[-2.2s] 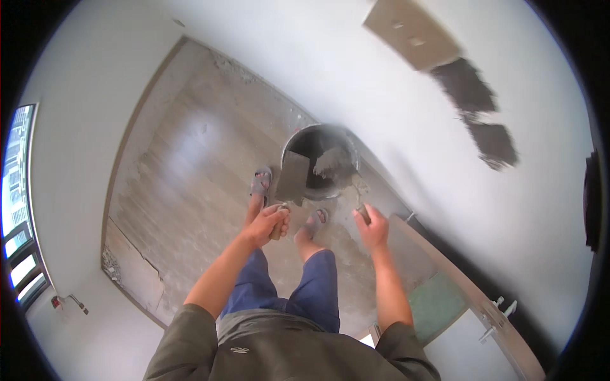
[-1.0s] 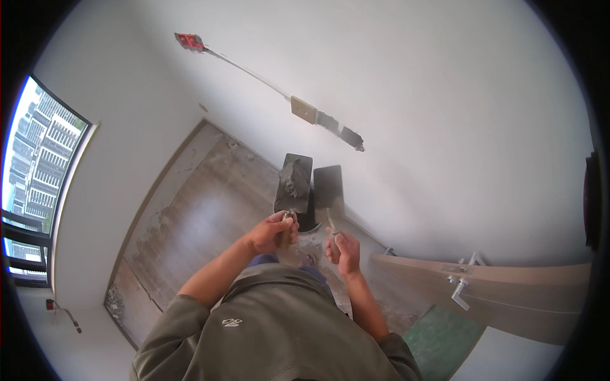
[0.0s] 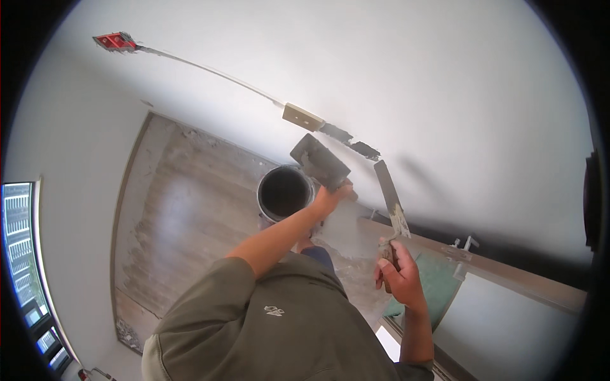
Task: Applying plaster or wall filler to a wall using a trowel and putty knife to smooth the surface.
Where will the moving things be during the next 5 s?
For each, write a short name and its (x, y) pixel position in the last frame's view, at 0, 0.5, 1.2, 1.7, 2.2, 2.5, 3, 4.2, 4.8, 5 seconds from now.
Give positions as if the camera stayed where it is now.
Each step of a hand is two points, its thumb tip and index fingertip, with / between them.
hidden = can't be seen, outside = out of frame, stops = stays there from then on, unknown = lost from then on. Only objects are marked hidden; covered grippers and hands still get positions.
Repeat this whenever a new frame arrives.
square-bladed trowel with wooden handle: (322, 163) (327, 164) (329, 163) (329, 162) stops
square-bladed trowel with pale crusted heel: (393, 200) (378, 188) (373, 187) (367, 170) (366, 155) (372, 148) (353, 168) (369, 152) (347, 152) (355, 150)
left hand: (350, 188)/(350, 186) (360, 184)/(359, 181) (364, 183)/(364, 177) (361, 184)/(362, 176) (361, 180)/(362, 176) (367, 179)/(366, 175) (364, 176)/(365, 173) (366, 177)/(366, 175) (370, 180)/(371, 177) (370, 183)/(370, 180)
right hand: (385, 260)/(382, 238) (391, 245)/(389, 227) (387, 231)/(385, 221) (378, 209)/(380, 203) (369, 188)/(369, 193) (381, 183)/(376, 188) (349, 205)/(348, 193) (371, 192)/(360, 187) (340, 184)/(340, 185) (347, 182)/(344, 182)

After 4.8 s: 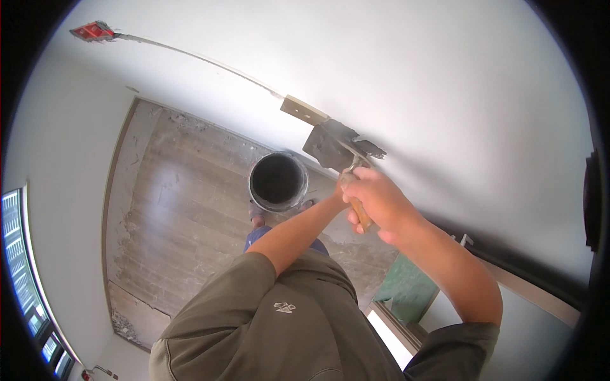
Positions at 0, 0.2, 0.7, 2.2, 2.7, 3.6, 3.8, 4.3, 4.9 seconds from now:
square-bladed trowel with pale crusted heel: (355, 154) (364, 154) (376, 152) (383, 177) (371, 175) (356, 173) (359, 173) (381, 177) (400, 176)
left hand: (370, 174)/(371, 171) (370, 177)/(370, 174) (367, 173)/(368, 169) (368, 171)/(365, 167) (359, 172)/(359, 164) stops
right hand: (346, 190)/(345, 190) (354, 190)/(350, 188) (372, 189)/(361, 187) (393, 232)/(381, 213) (369, 223)/(365, 204) (343, 217)/(342, 198) (347, 220)/(346, 202) (376, 215)/(369, 203) (412, 241)/(400, 220)

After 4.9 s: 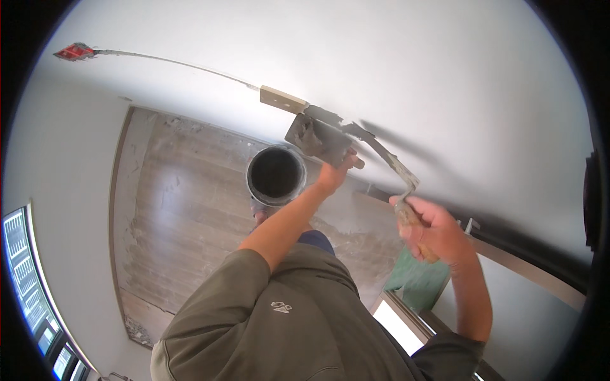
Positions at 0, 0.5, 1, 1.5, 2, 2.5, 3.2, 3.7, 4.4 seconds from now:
square-bladed trowel with wooden handle: (319, 140) (303, 158) (242, 185) (236, 201) (227, 198) (222, 201) (211, 200) stops
square-bladed trowel with pale crusted heel: (389, 159) (375, 184) (343, 151) (338, 133) (338, 135) (315, 138) (312, 124) (309, 135) (331, 158)
left hand: (354, 159)/(353, 153) (333, 182)/(332, 180) (277, 209)/(276, 202) (270, 224)/(269, 221) (260, 226)/(257, 218) (255, 227)/(253, 219) (244, 226)/(243, 218) stops
right hand: (405, 229)/(393, 206) (371, 232)/(374, 229) (321, 172)/(317, 172) (319, 156)/(314, 157) (316, 160)/(312, 163) (298, 165)/(295, 167) (291, 149)/(289, 152) (288, 162)/(288, 165) (324, 192)/(335, 189)

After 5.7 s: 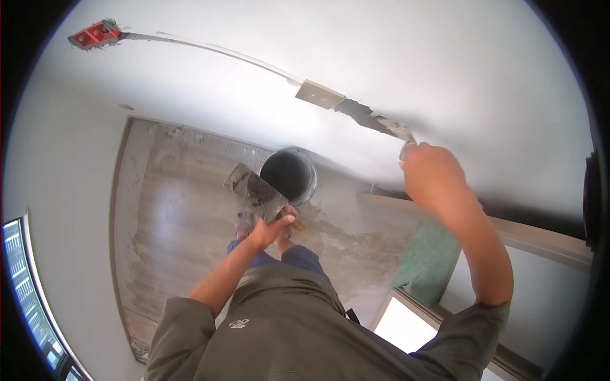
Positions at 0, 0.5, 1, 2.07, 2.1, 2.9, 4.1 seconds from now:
square-bladed trowel with wooden handle: (259, 195) (265, 191) (274, 195) (272, 194) (272, 194) (269, 193) (264, 192)
square-bladed trowel with pale crusted heel: (383, 125) (370, 119) (362, 125) (368, 112) (368, 113) (371, 124) (375, 146)
left hand: (292, 219)/(289, 211) (295, 220)/(294, 216) (299, 225)/(299, 222) (297, 224)/(297, 220) (297, 223)/(297, 221) (295, 222)/(295, 218) (291, 222)/(292, 219)
right hand: (408, 164)/(415, 165) (387, 158)/(386, 160) (384, 166)/(382, 165) (401, 149)/(400, 152) (402, 149)/(400, 152) (392, 165)/(392, 166) (375, 189)/(387, 182)

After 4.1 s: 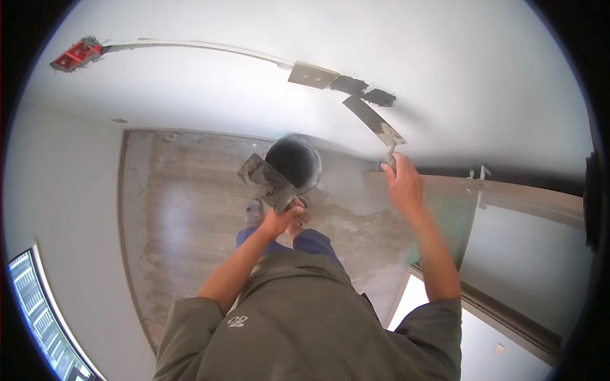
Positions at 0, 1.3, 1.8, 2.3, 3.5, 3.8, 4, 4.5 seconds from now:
square-bladed trowel with wooden handle: (269, 184) (287, 183) (290, 183) (287, 183) (279, 184) (281, 184) (284, 183) (266, 190)
square-bladed trowel with pale crusted heel: (376, 122) (372, 112) (362, 106) (371, 106) (372, 128) (369, 132) (361, 126) (337, 117)
left hand: (300, 210)/(301, 207) (317, 210)/(316, 206) (318, 210)/(318, 207) (316, 210)/(315, 207) (308, 212)/(308, 209) (309, 213)/(308, 210) (310, 213)/(310, 209) (296, 217)/(296, 212)
right hand: (382, 165)/(392, 156) (382, 151)/(390, 142) (375, 143)/(383, 134) (379, 145)/(389, 135) (377, 166)/(385, 159) (374, 168)/(381, 160) (365, 164)/(371, 157) (330, 153)/(323, 149)

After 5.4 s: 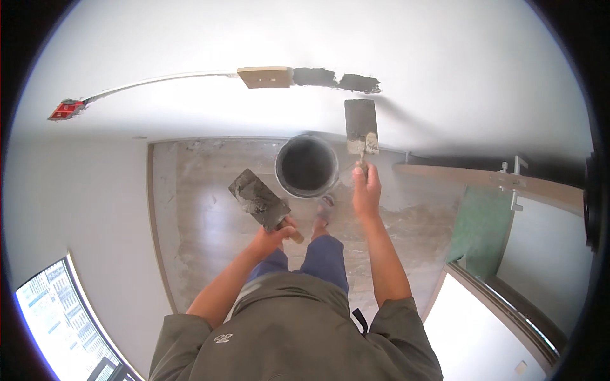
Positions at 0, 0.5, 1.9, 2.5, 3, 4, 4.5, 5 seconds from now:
square-bladed trowel with wooden handle: (260, 201) (262, 201) (299, 155) (302, 161) (302, 158) (270, 180) (281, 180) (281, 179)
square-bladed trowel with pale crusted heel: (361, 127) (354, 111) (352, 184) (345, 184) (354, 173) (358, 110) (359, 125) (388, 97)
left hand: (293, 230)/(293, 225) (293, 232)/(293, 227) (323, 189)/(320, 180) (329, 193)/(331, 182) (337, 193)/(338, 186) (301, 207)/(301, 202) (309, 208)/(309, 204) (311, 210)/(312, 205)
right hand: (358, 168)/(357, 164) (351, 148)/(349, 139) (374, 216)/(378, 206) (358, 213)/(364, 205) (366, 204)/(373, 194) (365, 148)/(361, 138) (385, 161)/(388, 148) (433, 136)/(428, 125)

